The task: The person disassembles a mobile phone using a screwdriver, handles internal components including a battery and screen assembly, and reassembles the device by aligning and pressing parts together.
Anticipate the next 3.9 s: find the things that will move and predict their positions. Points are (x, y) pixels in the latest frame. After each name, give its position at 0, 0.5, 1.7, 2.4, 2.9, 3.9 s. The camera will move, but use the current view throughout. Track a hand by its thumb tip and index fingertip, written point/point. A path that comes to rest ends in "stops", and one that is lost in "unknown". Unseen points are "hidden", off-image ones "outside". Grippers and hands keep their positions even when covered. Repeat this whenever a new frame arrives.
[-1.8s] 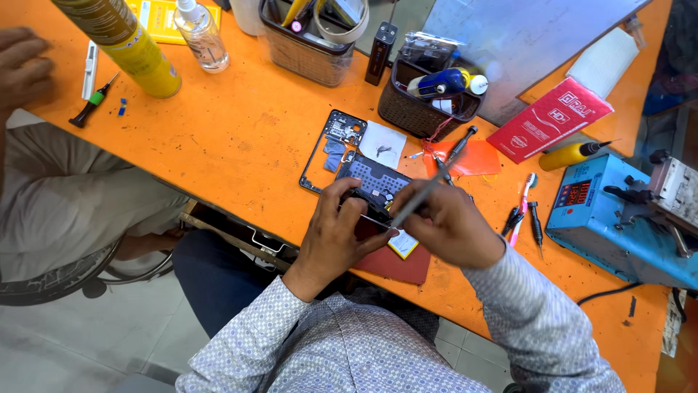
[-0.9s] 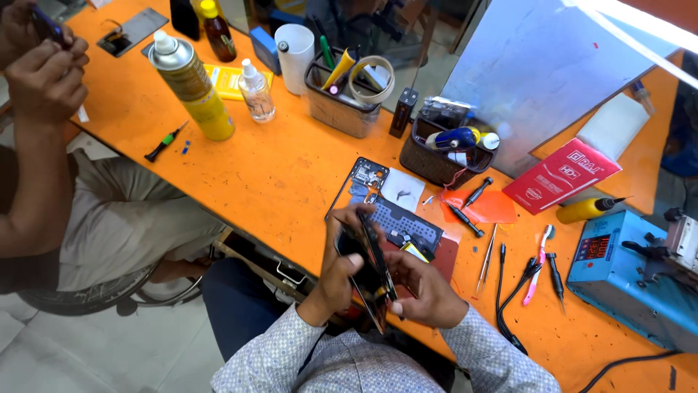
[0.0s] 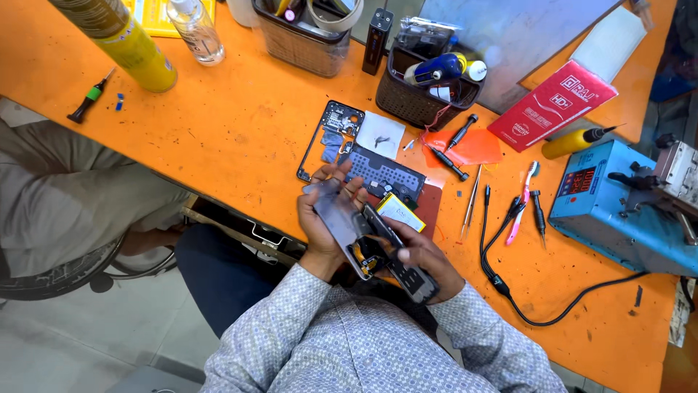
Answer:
black and silver phone midframe: (400, 254) (469, 244) (393, 284) (346, 287) (343, 286) (340, 288)
phone screen panel with flex cable: (347, 229) (293, 318) hidden hidden hidden hidden
metal tweezers: (471, 200) (471, 200) (471, 200) (497, 200) (394, 244) (387, 256)
left hand: (313, 186)/(331, 165) (300, 262)/(334, 252) (373, 287)/(396, 273) (329, 248)/(379, 270) (327, 251)/(374, 270) (324, 253)/(367, 266)
right hand: (408, 250)/(381, 222) (509, 236)/(452, 209) (416, 280)/(394, 270) (479, 223)/(483, 221) (368, 246)/(373, 239) (362, 248)/(373, 249)

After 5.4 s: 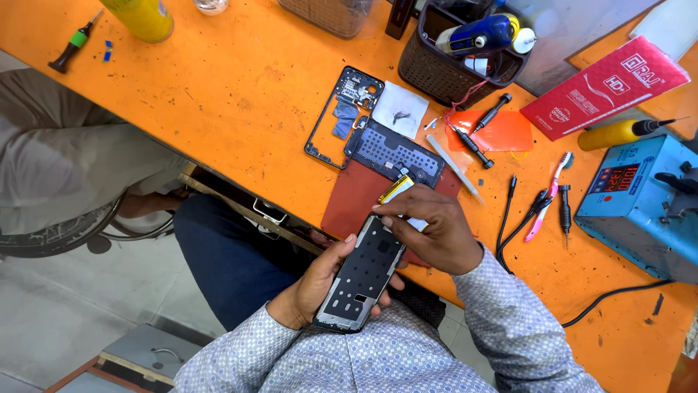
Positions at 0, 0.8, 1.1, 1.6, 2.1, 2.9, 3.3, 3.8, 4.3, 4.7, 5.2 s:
black and silver phone midframe: (361, 274) (355, 264) (344, 249) (340, 247) (348, 254) (363, 232) (310, 179) (261, 140) (235, 136) (238, 134) (227, 127)
blue electric rotary tool with thin metal shaft: (478, 36) (478, 36) (478, 36) (478, 36) (478, 36) (478, 36) (618, 100) (392, 261) (400, 257) (395, 253) (392, 245)
left hand: (348, 232)/(400, 259) (351, 219)/(393, 253) (333, 208)/(378, 234) (339, 207)/(368, 235) (346, 212)/(373, 241) (348, 198)/(391, 222) (265, 159)/(335, 150) (195, 140)/(291, 93) (163, 141)/(268, 82) (162, 136)/(272, 79) (159, 138)/(258, 76)
right hand: (389, 223)/(376, 210) (390, 208)/(391, 202) (377, 175)/(383, 174) (368, 195)/(367, 184) (382, 207)/(387, 195) (471, 93)/(524, 43) (606, 139)/(610, 121) (396, 277)/(382, 228) (406, 282)/(399, 203) (402, 279)/(391, 194) (401, 273)/(388, 187)

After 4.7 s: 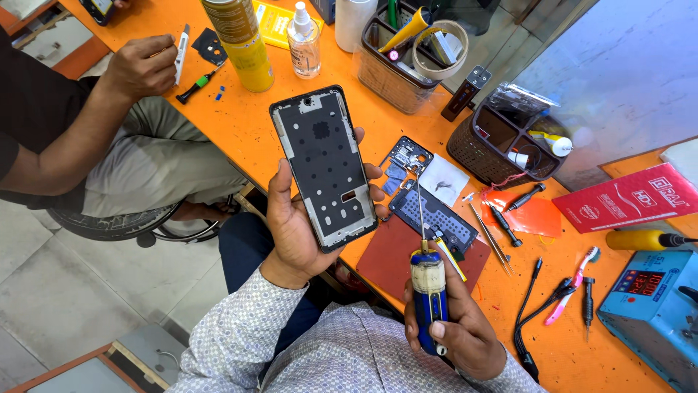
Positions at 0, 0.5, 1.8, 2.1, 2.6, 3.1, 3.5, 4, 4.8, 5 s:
black and silver phone midframe: (324, 168) (319, 161) (329, 177) (332, 176) (330, 171) (328, 177) (325, 179) (310, 176) (313, 179) (318, 181)
blue electric rotary tool with thin metal shaft: (430, 297) (428, 289) (429, 324) (426, 331) (418, 342) (416, 332) (418, 332) (417, 335) stops
left hand: (274, 159)/(357, 133) (273, 159)/(348, 129) (285, 167)/(356, 145) (288, 165)/(362, 150) (271, 165)/(364, 141) (259, 179)/(349, 125) (243, 179)/(339, 125) (223, 188)/(316, 131) (228, 192)/(319, 133) (232, 192)/(325, 132)
right hand: (434, 323)/(430, 245) (433, 316)/(428, 238) (428, 345)/(420, 288) (429, 351)/(419, 292) (418, 361)/(405, 307) (414, 351)/(408, 297) (416, 351)/(413, 296) (416, 354)/(409, 301) stops

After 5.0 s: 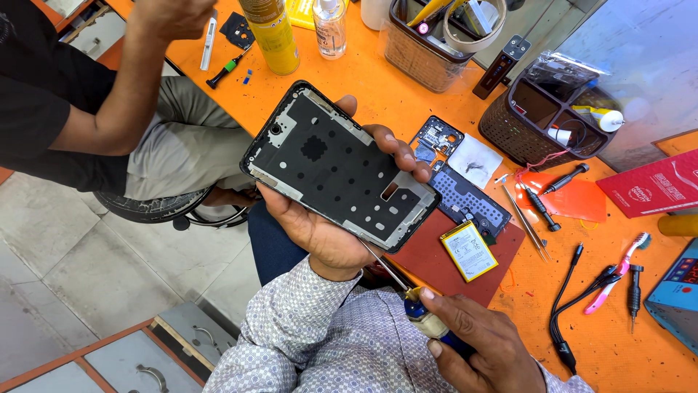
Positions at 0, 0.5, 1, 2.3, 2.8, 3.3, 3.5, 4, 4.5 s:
black and silver phone midframe: (339, 167) (355, 177) (374, 186) (403, 200) (409, 204) (413, 285) (403, 272) (389, 212) (366, 162)
blue electric rotary tool with thin metal shaft: (437, 327) (435, 326) (435, 323) (423, 317) (426, 315) (476, 249) (469, 247) (437, 250) (476, 309)
left hand: (252, 179)/(346, 115) (272, 187)/(368, 128) (296, 199)/(394, 145) (335, 214)/(422, 157) (344, 209)/(428, 157) (417, 251)/(432, 266) (402, 237)/(426, 237) (388, 244)/(413, 188) (321, 158)/(407, 150)
right hand: (437, 345)/(429, 292) (436, 344)/(429, 291) (435, 340)/(429, 287) (421, 337)/(418, 283) (425, 337)/(420, 282) (472, 265)/(476, 216) (467, 257)/(474, 215) (436, 254)/(441, 207) (471, 326)/(465, 277)

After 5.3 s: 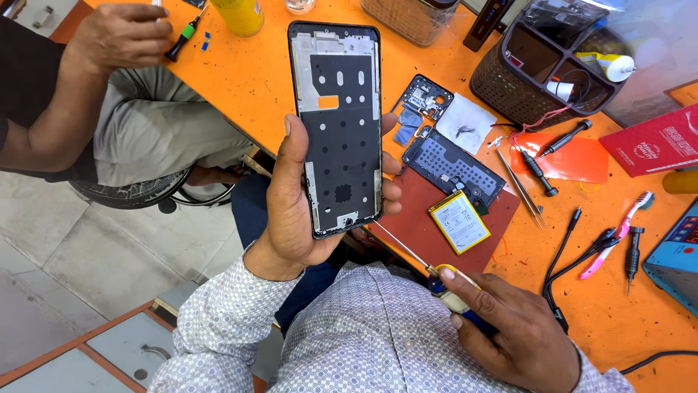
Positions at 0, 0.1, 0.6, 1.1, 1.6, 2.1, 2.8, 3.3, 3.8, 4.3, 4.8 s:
black and silver phone midframe: (338, 129) (337, 129) (339, 133) (347, 129) (352, 131) (309, 121) (312, 126) (333, 136) (336, 138) (345, 140) (350, 140)
blue electric rotary tool with thin metal shaft: (461, 305) (459, 306) (454, 312) (450, 315) (436, 317) (430, 310) (424, 303) (422, 300) (425, 300) (419, 297) (416, 294)
left hand: (279, 120)/(385, 119) (280, 121)/(387, 119) (282, 122)/(389, 120) (295, 133)/(389, 118) (293, 129)/(401, 122) (245, 151)/(358, 95) (254, 171)/(359, 93) (275, 181)/(378, 108) (280, 184)/(382, 102) (286, 186)/(392, 107) (293, 183)/(397, 105)
right hand: (464, 324)/(449, 268) (458, 325)/(446, 269) (446, 327)/(440, 273) (447, 330)/(441, 281) (436, 335)/(423, 283) (430, 331)/(422, 273) (422, 323)/(415, 268) (421, 321)/(415, 268) (423, 322)/(418, 266) (418, 317)/(413, 263) (412, 315)/(409, 260)

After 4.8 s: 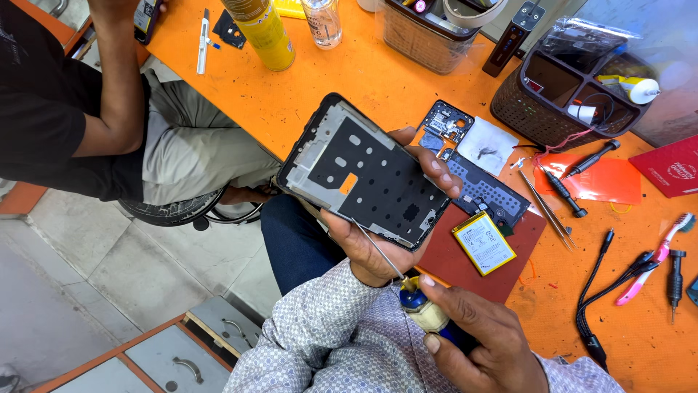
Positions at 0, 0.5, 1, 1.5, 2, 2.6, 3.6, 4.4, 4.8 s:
black and silver phone midframe: (364, 172) (375, 177) (385, 181) (399, 184) (404, 184) (403, 182) (368, 173) stops
blue electric rotary tool with thin metal shaft: (434, 319) (432, 318) (433, 319) (436, 318) (434, 318) (439, 326) (501, 308) (494, 310) (498, 301)
left hand: (312, 214)/(407, 140) (322, 217)/(418, 150) (330, 220)/(427, 159) (346, 214)/(441, 151) (357, 218)/(440, 154) (377, 220)/(427, 148) (388, 218)/(402, 197) (395, 280)/(390, 272) (391, 270)/(384, 262)
right hand: (431, 340)/(427, 284) (432, 341)/(426, 283) (430, 341)/(429, 286) (433, 340)/(433, 281) (429, 339)/(431, 282) (450, 343)/(427, 276) (495, 324)/(482, 276) (509, 335)/(479, 283) (508, 329)/(476, 275)

